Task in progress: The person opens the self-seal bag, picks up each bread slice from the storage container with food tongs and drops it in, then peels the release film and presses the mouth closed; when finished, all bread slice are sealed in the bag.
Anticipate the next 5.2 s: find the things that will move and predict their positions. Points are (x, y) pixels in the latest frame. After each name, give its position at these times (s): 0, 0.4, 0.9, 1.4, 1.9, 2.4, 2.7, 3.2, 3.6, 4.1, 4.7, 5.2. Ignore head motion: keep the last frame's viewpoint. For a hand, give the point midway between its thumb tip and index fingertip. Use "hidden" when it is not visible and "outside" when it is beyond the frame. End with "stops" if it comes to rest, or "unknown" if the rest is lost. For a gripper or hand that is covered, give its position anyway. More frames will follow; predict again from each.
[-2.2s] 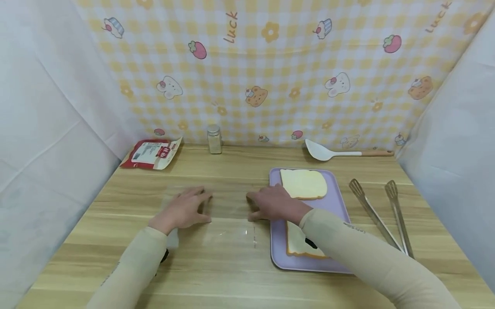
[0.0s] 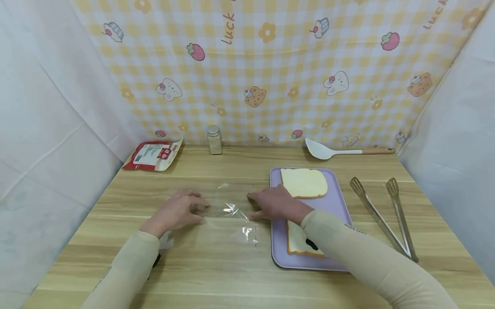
clear self-seal plastic bag: (214, 215) (214, 213) (215, 214) (214, 216) (214, 216) (214, 215) (214, 216) (214, 213) (212, 205) stops
left hand: (203, 216) (204, 213) (205, 209) (208, 211) (208, 215) (210, 211) (211, 214) (208, 208) (201, 197) (197, 189) (201, 198) (199, 199)

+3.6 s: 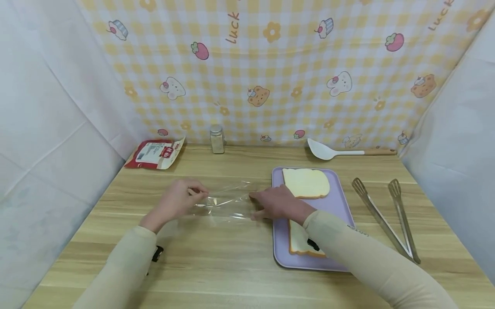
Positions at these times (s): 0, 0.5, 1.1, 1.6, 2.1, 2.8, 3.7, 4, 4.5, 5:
metal food tongs: (392, 216) (392, 216) (392, 216) (392, 216) (392, 216) (392, 216) (392, 218) (392, 218) (395, 205) (391, 205)
right hand: (248, 208) (249, 210) (247, 208) (250, 209) (271, 189) (375, 189) (389, 223) (389, 223) (396, 214) (391, 212)

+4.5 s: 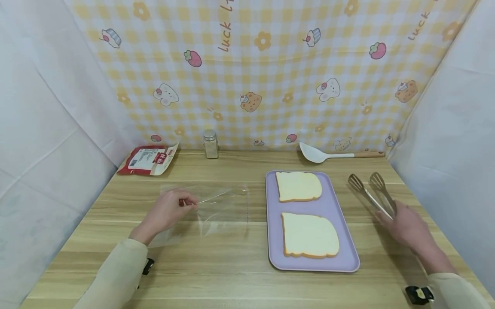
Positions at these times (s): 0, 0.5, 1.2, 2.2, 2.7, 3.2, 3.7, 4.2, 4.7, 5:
metal food tongs: (383, 204) (379, 204) (383, 217) (394, 234) (398, 238) (383, 236) (369, 237) (359, 238) (355, 238) (355, 238)
white bread slice: (309, 235) (309, 235) (309, 235) (309, 235) (309, 235) (304, 234) (300, 233) stops
right hand: (384, 213) (380, 211) (386, 223) (395, 235) (403, 244) (388, 241) (375, 243) (366, 244) (356, 242) (353, 240)

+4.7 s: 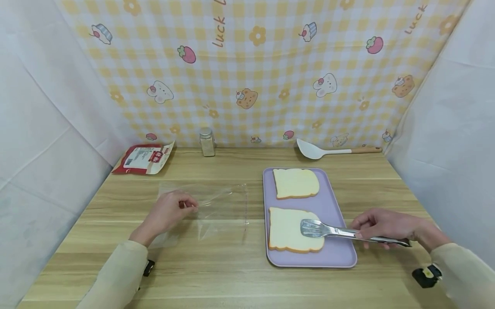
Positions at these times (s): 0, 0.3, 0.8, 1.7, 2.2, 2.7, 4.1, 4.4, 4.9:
clear self-seal plastic bag: (201, 213) (201, 213) (203, 212) (203, 212) (204, 213) (204, 214) (210, 217) stops
metal food tongs: (353, 234) (353, 235) (359, 222) (320, 207) (306, 206) (296, 206) (269, 210) (263, 210) (256, 212)
white bread slice: (296, 230) (296, 230) (301, 214) (267, 206) (256, 209) (247, 211) (219, 215) (214, 214) (207, 217)
right hand: (353, 238) (351, 237) (358, 224) (319, 210) (305, 210) (297, 211) (268, 213) (262, 213) (254, 214)

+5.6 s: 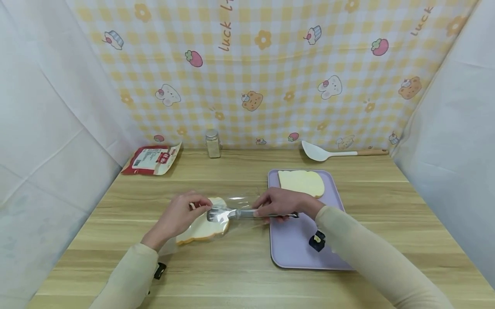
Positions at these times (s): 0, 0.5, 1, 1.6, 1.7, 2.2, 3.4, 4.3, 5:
metal food tongs: (251, 214) (248, 214) (247, 214) (250, 210) (252, 210) (260, 210) (297, 204) (362, 185) (370, 183)
right hand: (249, 216) (246, 217) (244, 219) (253, 217) (255, 216) (261, 215) (298, 207) (360, 188) (372, 186)

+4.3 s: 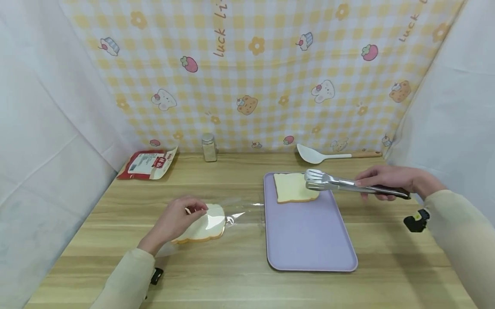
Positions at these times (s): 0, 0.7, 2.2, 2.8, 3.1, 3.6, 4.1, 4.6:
metal food tongs: (355, 186) (364, 184) (343, 188) (327, 187) (323, 188) (328, 189) (335, 195) (324, 207)
white bread slice: (296, 188) (296, 188) (289, 186) (288, 186) (287, 187) (292, 187) (298, 189) (284, 208)
right hand: (353, 189) (365, 187) (345, 191) (328, 191) (322, 191) (327, 190) (335, 196) (323, 209)

